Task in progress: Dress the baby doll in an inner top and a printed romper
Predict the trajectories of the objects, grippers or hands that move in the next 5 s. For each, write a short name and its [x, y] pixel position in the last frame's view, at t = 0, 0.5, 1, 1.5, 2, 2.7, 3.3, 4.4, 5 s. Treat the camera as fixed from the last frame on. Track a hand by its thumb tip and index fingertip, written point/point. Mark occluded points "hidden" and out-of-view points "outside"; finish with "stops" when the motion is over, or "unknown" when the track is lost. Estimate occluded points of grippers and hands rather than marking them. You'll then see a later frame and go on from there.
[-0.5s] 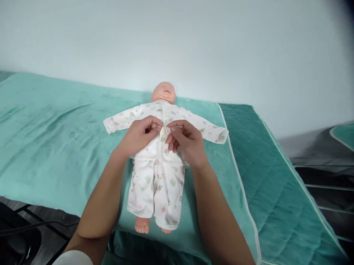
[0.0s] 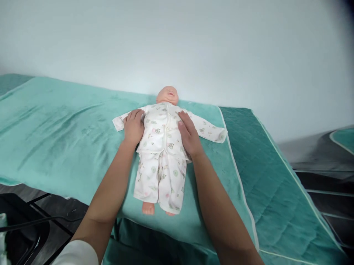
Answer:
white printed baby top: [164, 127] [164, 129] [164, 129] [165, 132] [165, 132] [165, 132] [163, 131] [168, 117] [165, 120]
white printed baby pants: [161, 179] [161, 179] [161, 179] [161, 179] [160, 176] [158, 184] [158, 176] [162, 158] [164, 156]
left hand: [139, 122]/[144, 113] [119, 127]/[118, 115] [112, 126]/[114, 115] [124, 152]/[127, 143] [154, 211]/[155, 201] [145, 215]/[144, 213] [152, 144]/[149, 133] [144, 131]/[142, 133] [151, 176]/[151, 168]
right hand: [179, 123]/[177, 114] [206, 143]/[216, 135] [206, 142]/[216, 134] [195, 171]/[199, 158] [168, 217]/[166, 209] [172, 224]/[175, 222] unknown

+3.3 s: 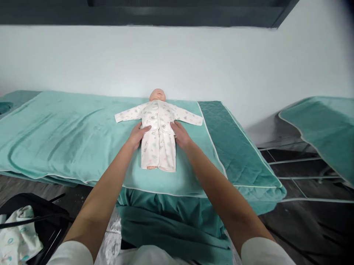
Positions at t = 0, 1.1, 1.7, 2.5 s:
white printed baby top: [158, 116] [160, 108] stops
white printed baby pants: [159, 150] [160, 140] stops
left hand: [152, 125]/[149, 122] [144, 121]/[143, 123] [154, 147]/[153, 143] [153, 153]/[151, 151]

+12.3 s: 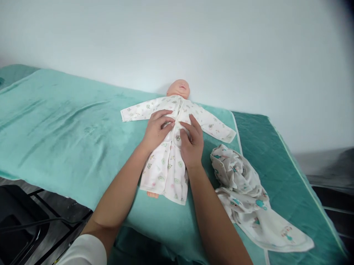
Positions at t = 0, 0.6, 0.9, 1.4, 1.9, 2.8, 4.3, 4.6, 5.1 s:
white printed baby top: [176, 118] [178, 118] [178, 118] [179, 117] [179, 117] [180, 114] [205, 129] [216, 132] [202, 135]
left hand: [173, 123]/[176, 123] [173, 121]/[178, 120] [174, 122]/[178, 120] [175, 122]/[175, 122] [173, 123]/[174, 123] [178, 126]/[179, 119] [125, 113]/[124, 108] [154, 110]/[161, 104] [147, 106]/[153, 100]
right hand: [182, 131]/[180, 124] [181, 130]/[177, 124] [181, 131]/[176, 123] [182, 131]/[178, 123] [182, 131]/[178, 124] [176, 128]/[180, 125] [223, 132]/[224, 129] [197, 119]/[193, 109] [204, 111]/[198, 108]

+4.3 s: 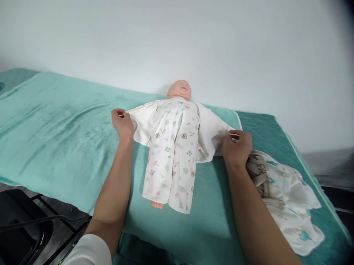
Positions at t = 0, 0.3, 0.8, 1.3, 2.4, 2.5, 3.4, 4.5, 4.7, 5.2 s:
baby doll: [176, 128] [176, 128] [176, 128] [172, 124] [187, 126] [187, 126] [177, 129] [171, 119] [170, 119] [169, 125]
white printed baby top: [209, 132] [220, 135] [204, 136] [210, 120] [154, 127] [153, 127] [228, 131] [207, 138] [208, 137] [202, 132]
left hand: [126, 116]/[125, 112] [155, 114]/[162, 107] [148, 108]/[154, 102] [147, 108]/[150, 103] [135, 113]/[140, 106] [135, 113]/[138, 102] [149, 115]/[148, 104] [200, 122]/[203, 120] [198, 120]/[202, 118] [182, 107]/[187, 104]
right hand: [227, 135]/[229, 132] [200, 122]/[196, 111] [207, 112]/[200, 110] [167, 106]/[163, 103] [172, 102]/[170, 99] [169, 104]/[167, 101] [203, 115]/[199, 108] [214, 117]/[211, 117] [217, 117]/[213, 116] [222, 118]/[216, 116]

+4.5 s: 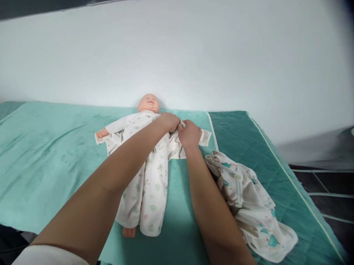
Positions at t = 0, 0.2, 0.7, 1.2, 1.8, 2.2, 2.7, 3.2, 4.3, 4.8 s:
baby doll: [142, 132] [140, 133] [134, 140] [142, 143] [133, 140] stops
white printed baby top: [176, 146] [177, 146] [171, 141] [177, 145] [177, 150] stops
white printed baby pants: [147, 177] [147, 177] [147, 177] [147, 177] [137, 176] [136, 180] [136, 180] [137, 185] [137, 181] [140, 184]
left hand: [171, 131]/[176, 128] [168, 129]/[174, 126] [147, 120]/[154, 116] [164, 127]/[168, 121] [134, 125]/[134, 120] [140, 127]/[134, 130] [137, 130]/[130, 135] [131, 144]/[123, 152] [131, 147]/[127, 151] [129, 176]/[124, 178]
right hand: [182, 125]/[181, 124] [184, 124]/[183, 123] [189, 125]/[185, 122] [199, 117]/[196, 114] [146, 126]/[148, 122] [138, 131]/[146, 128] [155, 144]/[161, 150] [148, 157]/[161, 157] [140, 170]/[151, 164] [150, 164]/[153, 162]

